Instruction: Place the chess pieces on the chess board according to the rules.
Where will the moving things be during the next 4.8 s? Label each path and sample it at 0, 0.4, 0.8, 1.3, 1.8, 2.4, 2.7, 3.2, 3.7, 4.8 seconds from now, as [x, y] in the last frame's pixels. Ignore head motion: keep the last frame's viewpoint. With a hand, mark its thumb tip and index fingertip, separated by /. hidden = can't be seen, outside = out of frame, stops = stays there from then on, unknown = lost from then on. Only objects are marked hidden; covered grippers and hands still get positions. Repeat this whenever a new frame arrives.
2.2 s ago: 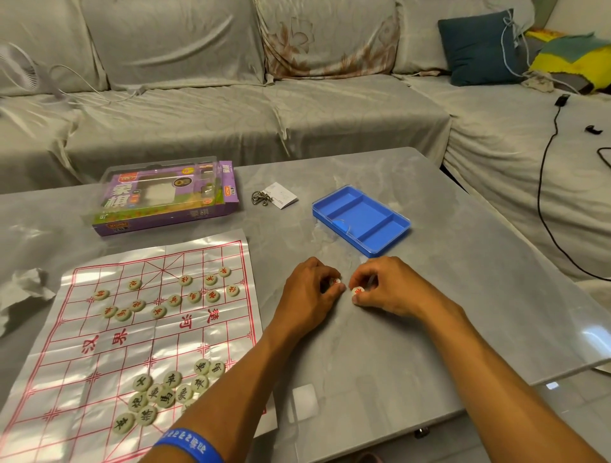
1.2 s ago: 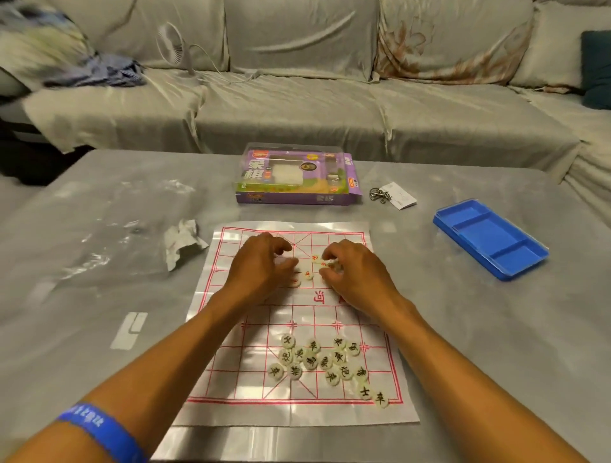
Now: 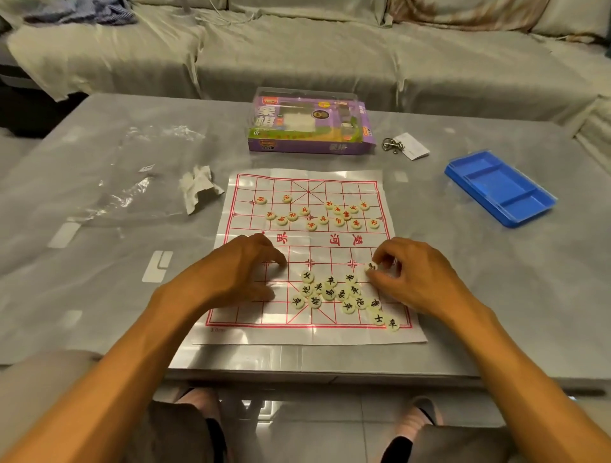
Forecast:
black advisor chess piece: [378, 318] [378, 318] [378, 318] [385, 299] [326, 311] [336, 320] stops
black advisor chess piece: [307, 277] [307, 277] [307, 277] [307, 277] [307, 277] [307, 277] [307, 277] [290, 268] [270, 273] [289, 322]
left hand: [280, 289]/[289, 260] [280, 290]/[287, 262] [283, 282]/[289, 260] [314, 307]/[316, 263] [317, 297]/[307, 254] [298, 299]/[306, 255] [303, 291]/[297, 268] [287, 276]/[304, 263] [270, 280]/[285, 266] [296, 326]/[296, 309]
right hand: [363, 273]/[370, 263] [349, 304]/[357, 294] [366, 275]/[379, 270] [377, 303]/[382, 290] [322, 309]/[330, 300] [330, 324]/[337, 312] [328, 325]/[330, 305] [325, 321]/[329, 303] [325, 324]/[329, 303] [332, 330]/[331, 312]

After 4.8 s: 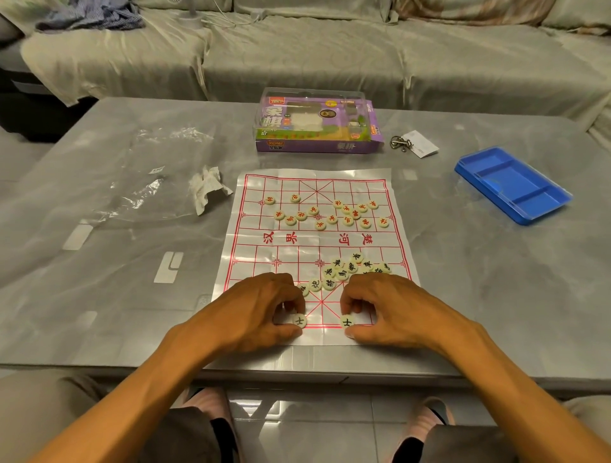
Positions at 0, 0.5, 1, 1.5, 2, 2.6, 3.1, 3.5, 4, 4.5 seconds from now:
black general chess piece: [328, 284] [328, 284] [328, 285] [321, 324] stops
black cannon chess piece: [315, 285] [315, 285] [315, 285] [315, 285] [315, 285] [315, 285] [324, 283] [326, 286] [375, 260] [398, 287]
left hand: [308, 326]/[307, 309] [302, 291]/[303, 287] [291, 285]/[296, 274] [290, 285]/[295, 273] [291, 285]/[296, 273] [293, 282]/[299, 272] [306, 292]/[309, 277] [305, 289]/[302, 276] stops
right hand: [343, 329]/[342, 311] [343, 296]/[336, 280] [323, 289]/[324, 276] [314, 326]/[314, 310] [322, 313]/[317, 297] [339, 283]/[329, 265] [319, 286]/[313, 271] [318, 290]/[319, 273] [370, 268]/[368, 253] [392, 293]/[391, 279]

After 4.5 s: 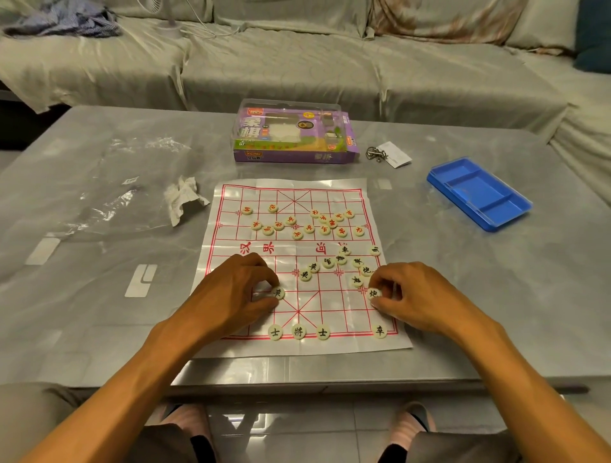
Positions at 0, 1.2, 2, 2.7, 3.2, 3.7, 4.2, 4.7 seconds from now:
black cannon chess piece: [373, 294] [371, 265] [365, 275] [364, 288] hidden hidden hidden hidden
left hand: [282, 296]/[279, 282] [282, 295]/[281, 281] [282, 295]/[281, 281] [281, 294]/[281, 280] [282, 295]/[282, 279] [282, 294]/[282, 279] [282, 294]/[282, 278] [286, 275]/[285, 261]
right hand: [367, 301]/[367, 286] [364, 265]/[368, 256] [362, 279]/[358, 265] [359, 293]/[357, 275] [337, 294]/[339, 284] [331, 280]/[337, 271] [328, 284]/[336, 272] [317, 277]/[323, 262]

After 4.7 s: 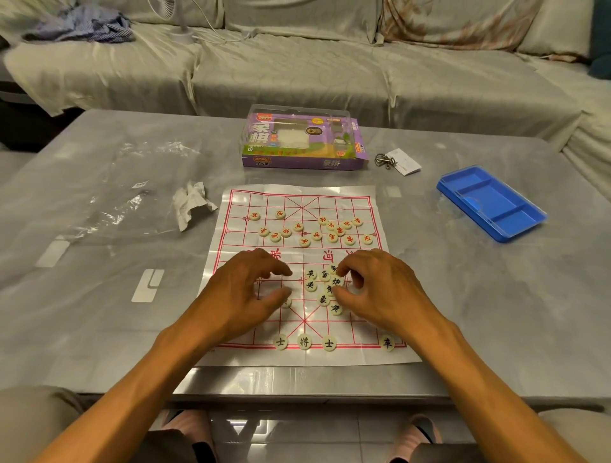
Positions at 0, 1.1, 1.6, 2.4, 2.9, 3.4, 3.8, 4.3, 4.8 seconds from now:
black elephant chess piece: [354, 305] [354, 305] [354, 305] [354, 305] [353, 306] [351, 307] [351, 308] [353, 315] [356, 321]
left hand: [293, 285]/[292, 270] [236, 304]/[236, 280] [238, 296]/[238, 276] [293, 299]/[296, 287] stops
right hand: [324, 287]/[330, 271] [328, 263]/[329, 252] [333, 266]/[332, 254] [361, 299]/[357, 289] [354, 309]/[342, 293] [348, 311]/[348, 294] [345, 312]/[347, 297] [360, 304]/[362, 289] [378, 339]/[381, 321]

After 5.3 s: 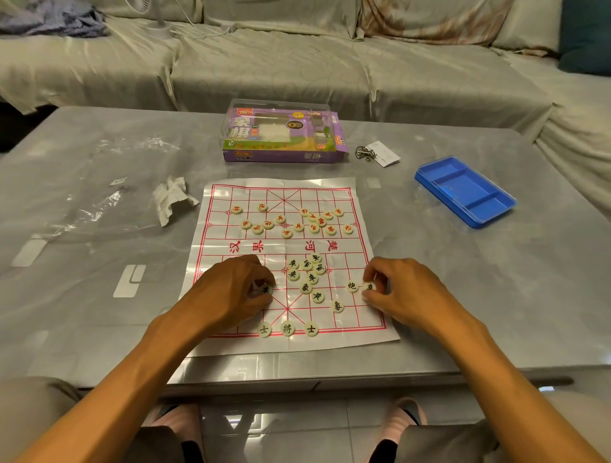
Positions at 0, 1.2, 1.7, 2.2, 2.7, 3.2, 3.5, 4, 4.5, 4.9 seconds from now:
black soldier chess piece: [368, 288] [360, 273] stops
black elephant chess piece: [337, 306] [361, 323] [360, 324] [360, 324] [341, 322] [336, 325] stops
black elephant chess piece: [306, 287] [306, 287] [306, 287] [306, 287] [306, 287] [307, 287] [307, 287] [259, 308] [235, 331] [237, 332]
left hand: [276, 292]/[278, 278] [275, 292]/[277, 279] [275, 290]/[276, 276] [272, 287]/[276, 274] [272, 289]/[275, 277] [273, 289]/[275, 276] [272, 287]/[276, 274] [246, 268]/[253, 254] [240, 258]/[242, 242] [244, 265]/[249, 251]
right hand: [358, 292]/[363, 280] [355, 329]/[353, 314] [323, 290]/[324, 276] [338, 293]/[343, 289] [335, 329]/[332, 316] [296, 283]/[308, 274] [294, 289]/[295, 275] [243, 309]/[246, 295] [218, 331]/[222, 316] [273, 274]/[273, 264]

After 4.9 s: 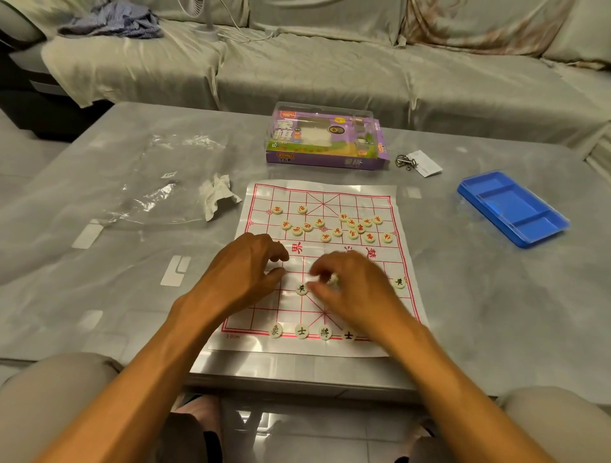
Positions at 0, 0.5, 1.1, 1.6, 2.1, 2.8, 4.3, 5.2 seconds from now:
black horse chess piece: [358, 277] [358, 278] [357, 280] [396, 309] [402, 336] stops
black horse chess piece: hidden hidden hidden [344, 261] [344, 261] [344, 261] hidden [249, 331]
left hand: [286, 265]/[291, 252] [291, 271]/[296, 257] [294, 271]/[299, 257] [301, 273]/[302, 260] [305, 276]/[306, 266] [305, 274]/[306, 265] [298, 270]/[300, 257] [240, 256]/[249, 244]
right hand: [315, 277]/[315, 267] [354, 280]/[355, 273] [351, 283]/[345, 270] [386, 317]/[386, 303] [388, 340]/[389, 321] [369, 341]/[365, 319] [342, 266]/[337, 255] [238, 329]/[231, 301]

